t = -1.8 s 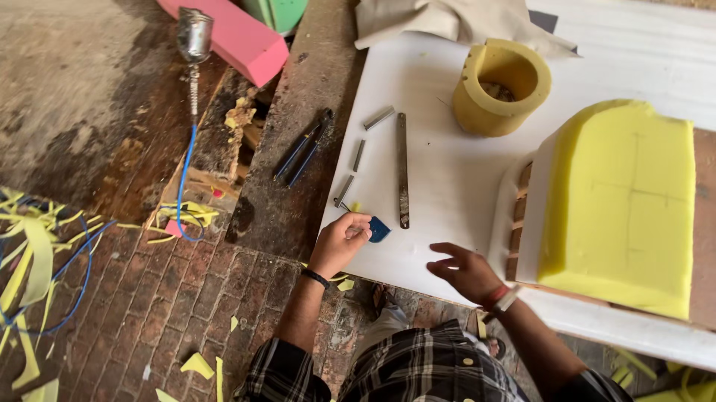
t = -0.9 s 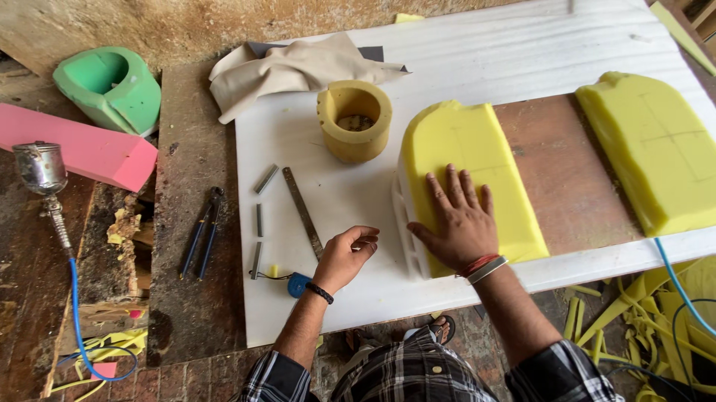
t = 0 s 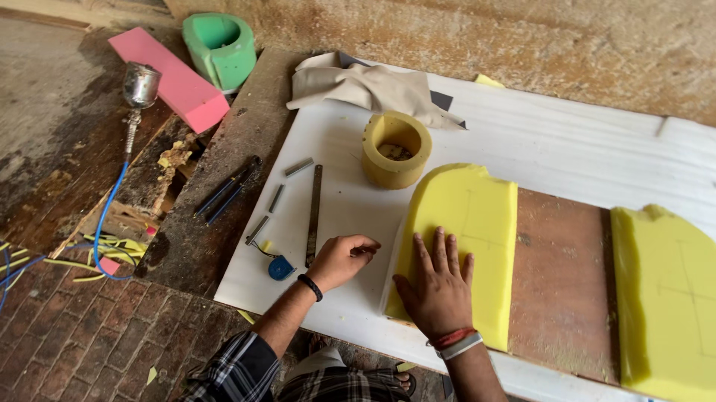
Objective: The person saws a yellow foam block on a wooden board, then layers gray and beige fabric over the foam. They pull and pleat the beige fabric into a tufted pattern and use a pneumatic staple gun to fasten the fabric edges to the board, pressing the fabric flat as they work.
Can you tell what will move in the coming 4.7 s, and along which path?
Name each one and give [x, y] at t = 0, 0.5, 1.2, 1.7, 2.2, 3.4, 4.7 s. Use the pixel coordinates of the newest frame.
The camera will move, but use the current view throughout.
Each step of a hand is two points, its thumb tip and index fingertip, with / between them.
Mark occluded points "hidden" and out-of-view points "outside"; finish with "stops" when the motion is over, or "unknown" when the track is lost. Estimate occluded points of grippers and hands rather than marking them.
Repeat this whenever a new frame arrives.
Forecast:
beige fabric piece with chalk-marked gray back: [364, 87] [364, 87] [380, 94] [343, 72] [308, 171] [285, 176] [282, 96]
dark gray fabric piece with beige reverse: [440, 100] [440, 100] [438, 107] [344, 129] [319, 213] [273, 187] [274, 144]
left hand: [369, 254]/[376, 246] [338, 163]/[338, 149] [341, 93]/[345, 92] outside [300, 107]/[299, 96] [247, 94]/[241, 86] [219, 73]/[218, 64]
right hand: [395, 279]/[419, 233] [393, 227]/[421, 180] [399, 214]/[414, 181] [401, 210]/[418, 182] [374, 214]/[404, 177] [258, 155]/[267, 138] [283, 110]/[307, 94]

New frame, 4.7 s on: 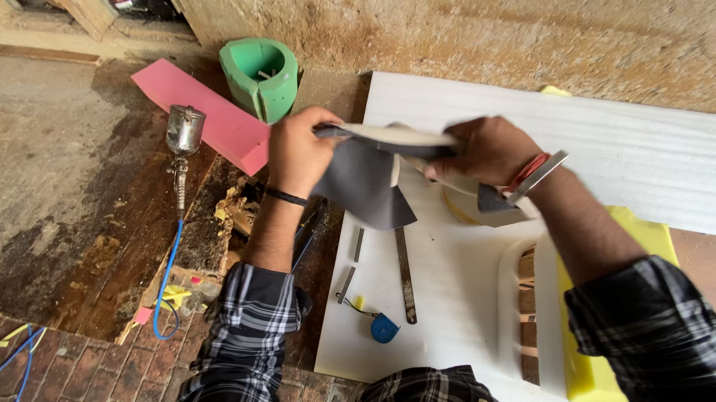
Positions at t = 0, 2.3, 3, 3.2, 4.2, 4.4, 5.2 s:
beige fabric piece with chalk-marked gray back: [386, 140] outside outside outside outside outside outside
dark gray fabric piece with beige reverse: [364, 188] [456, 267] stops
left hand: [339, 128]/[340, 118] outside outside outside outside outside outside

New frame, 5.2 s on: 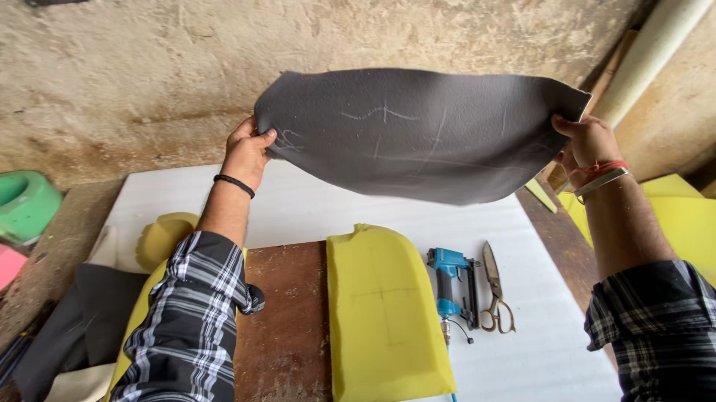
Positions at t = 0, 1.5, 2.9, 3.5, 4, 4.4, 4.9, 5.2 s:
beige fabric piece with chalk-marked gray back: [420, 134] [158, 228] [107, 276] [124, 241] [139, 202] [147, 206] [151, 202] [168, 197]
left hand: [273, 130]/[273, 116] outside [54, 265]/[49, 258] [42, 237]/[31, 223] [30, 185]/[21, 170] [37, 193]/[29, 174] [40, 180]/[32, 167] [56, 174]/[47, 161]
right hand: [557, 113]/[555, 113] [325, 228]/[318, 222] [196, 252]/[213, 237] [205, 197]/[213, 177] [229, 145]/[232, 125] [238, 159]/[240, 145] [245, 144]/[251, 131] [277, 140]/[290, 135]

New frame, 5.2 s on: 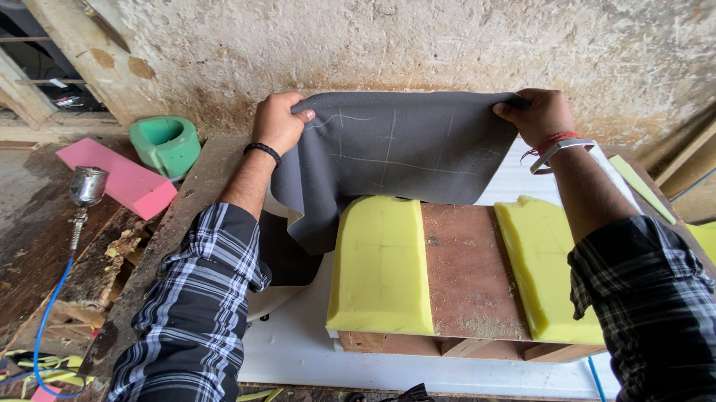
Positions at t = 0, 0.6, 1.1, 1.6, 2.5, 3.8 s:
beige fabric piece with chalk-marked gray back: [389, 147] [461, 104] [469, 155] [488, 150] [601, 152] [570, 249]
left hand: [313, 114]/[306, 103] [358, 91]/[352, 80] [467, 101]/[465, 87] [452, 92]/[449, 88] [522, 104]/[518, 103] [482, 244]/[480, 245]
right hand: [498, 110]/[506, 108] [618, 17]/[619, 18] [482, 131]/[493, 109] [583, 123]/[586, 117] outside [664, 251]/[666, 246]

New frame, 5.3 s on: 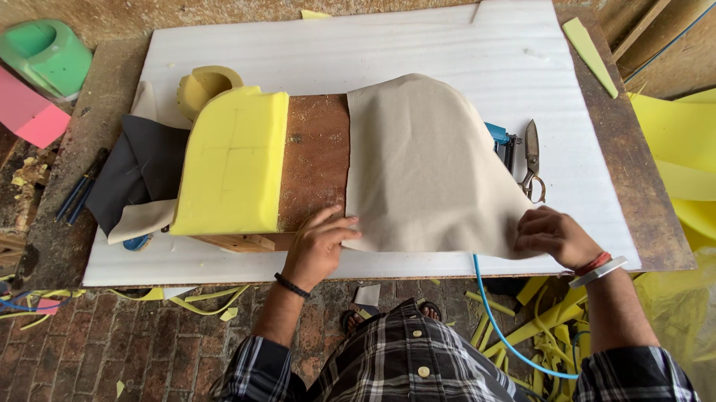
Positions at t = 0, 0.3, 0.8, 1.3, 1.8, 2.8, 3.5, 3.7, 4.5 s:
beige fabric piece with chalk-marked gray back: [425, 168] [419, 163] [415, 162] [408, 170] [411, 170] [407, 159] [410, 159] [410, 150] [354, 147]
left hand: [337, 237]/[354, 238] [380, 202]/[383, 193] [436, 168]/[421, 126] [429, 108]/[406, 77] [422, 95]/[401, 74] [405, 191]/[398, 150] [405, 199]/[397, 159] [393, 211]/[385, 174] [164, 216]/[170, 211]
right hand: [525, 237]/[519, 241] [495, 195]/[489, 188] [406, 87]/[411, 79] [401, 99]/[390, 107] [406, 70]/[393, 72] [413, 160]/[428, 124] [416, 191]/[432, 156] [412, 189]/[421, 156] [198, 188]/[196, 159]

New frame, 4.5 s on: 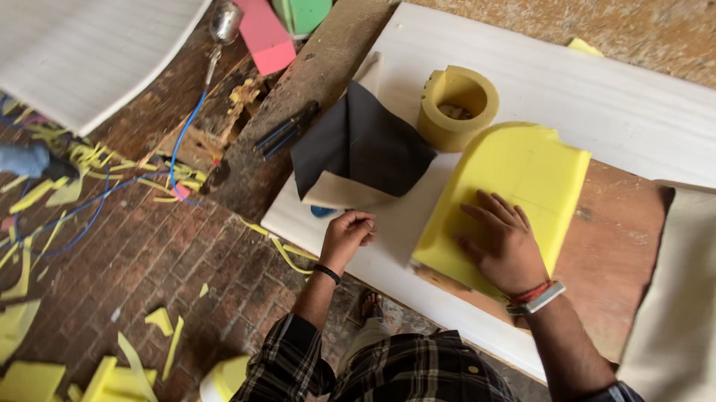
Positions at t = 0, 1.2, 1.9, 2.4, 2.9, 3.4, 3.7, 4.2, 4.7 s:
beige fabric piece with chalk-marked gray back: [677, 296] [677, 296] [677, 296] [677, 296] outside outside outside outside outside
small metal tufting pin: hidden hidden [500, 239] outside outside hidden hidden hidden outside
left hand: [370, 221]/[375, 217] [468, 131]/[464, 134] [501, 231]/[503, 238] outside outside outside outside outside outside
right hand: [459, 239]/[468, 204] [473, 206]/[493, 180] [513, 254]/[514, 239] outside outside outside outside outside outside

